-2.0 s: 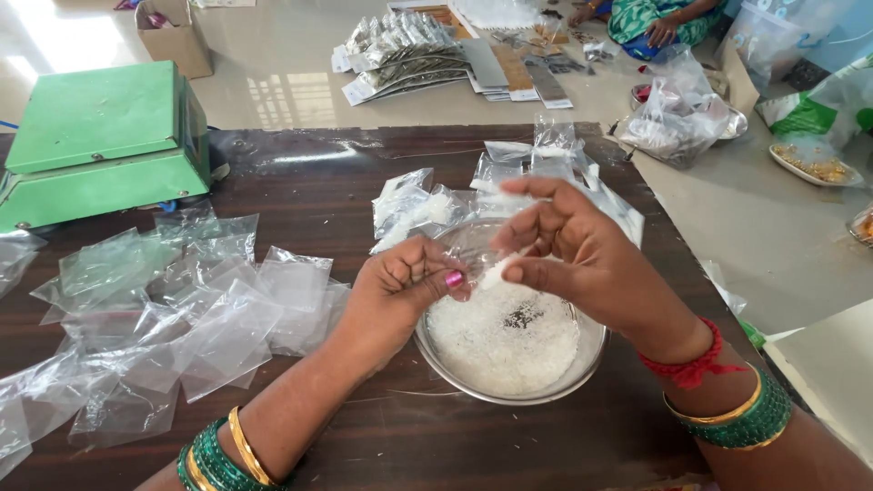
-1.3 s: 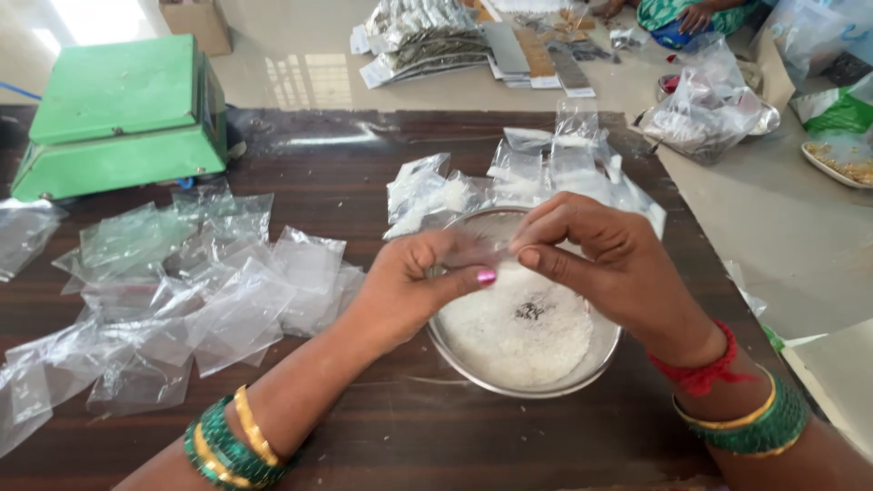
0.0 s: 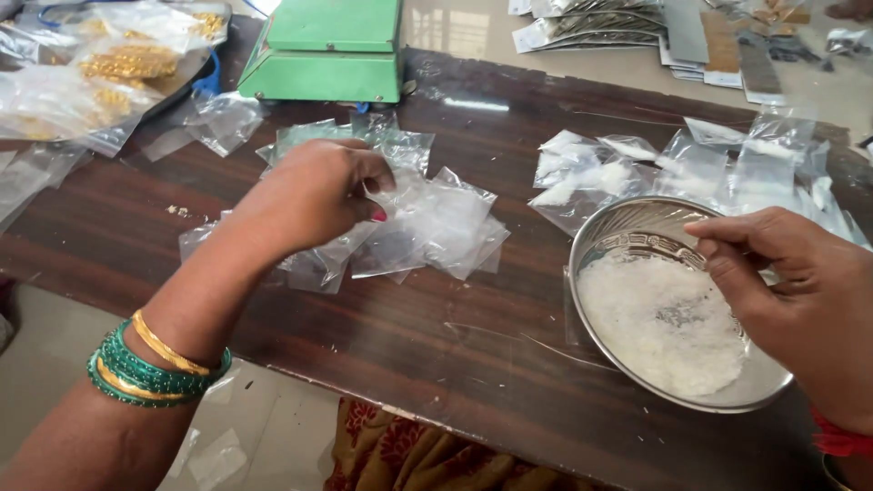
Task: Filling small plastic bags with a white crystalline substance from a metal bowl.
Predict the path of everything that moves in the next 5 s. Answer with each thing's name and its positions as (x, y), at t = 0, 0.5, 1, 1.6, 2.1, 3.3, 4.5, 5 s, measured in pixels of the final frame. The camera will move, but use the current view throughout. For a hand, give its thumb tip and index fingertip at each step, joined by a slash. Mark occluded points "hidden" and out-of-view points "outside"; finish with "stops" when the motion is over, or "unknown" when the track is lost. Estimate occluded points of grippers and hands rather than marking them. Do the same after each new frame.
small clear plastic bag: hidden (364, 236) (596, 224) (658, 228) (638, 252) (629, 239) (627, 265) (619, 261)
left hand: (376, 210)/(387, 189) (359, 244)/(367, 237) (601, 197)/(603, 195) (647, 249)/(639, 252) (646, 279)/(633, 266) (619, 242)/(637, 197) (609, 288)/(637, 245) (623, 290)/(650, 244)
right hand: (705, 250)/(694, 227) (682, 261)/(669, 234) (659, 285)/(668, 178) (696, 233)/(696, 224) (669, 257)/(642, 216) (644, 300)/(647, 288) (650, 291)/(627, 268) (679, 292)/(637, 257)

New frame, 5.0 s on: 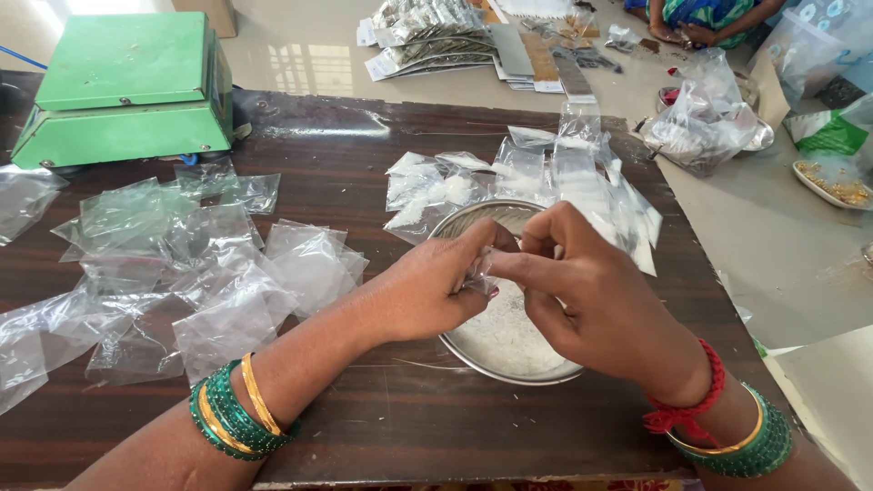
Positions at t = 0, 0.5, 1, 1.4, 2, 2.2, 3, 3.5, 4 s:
left hand: (491, 295)/(505, 248) (483, 291)/(503, 223) (497, 299)/(512, 217) (506, 298)/(511, 220) (495, 283)/(503, 212) (506, 306)/(518, 216) (489, 296)/(522, 209) (480, 301)/(516, 207) (474, 301)/(505, 211)
right hand: (533, 289)/(492, 266) (527, 282)/(523, 265) (517, 265)/(513, 259) (537, 261)/(532, 253) (499, 298)/(488, 267) (519, 307)/(507, 287) (540, 333)/(527, 301) (528, 334)/(518, 330) (512, 275)/(503, 262)

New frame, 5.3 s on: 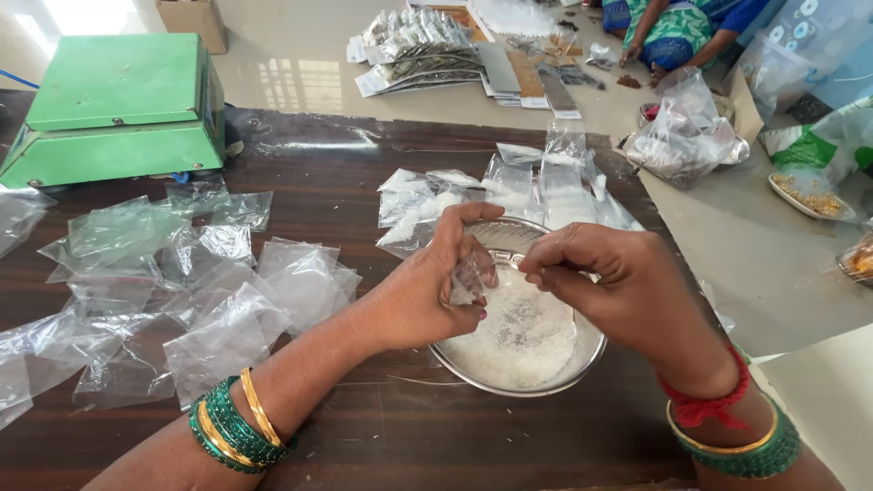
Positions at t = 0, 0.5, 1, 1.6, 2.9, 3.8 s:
small clear plastic bag: (468, 277) (472, 277) (513, 286) (500, 260) (410, 169) (396, 184)
left hand: (477, 311)/(494, 208) (480, 309)/(495, 206) (491, 287)/(502, 276) (482, 256)/(473, 252) (390, 163)/(403, 152) (202, 244)/(188, 207)
right hand: (541, 282)/(527, 270) (557, 264)/(515, 247) (536, 281)/(542, 275) (515, 296)/(517, 285) (512, 300)/(507, 289) (504, 297)/(507, 280)

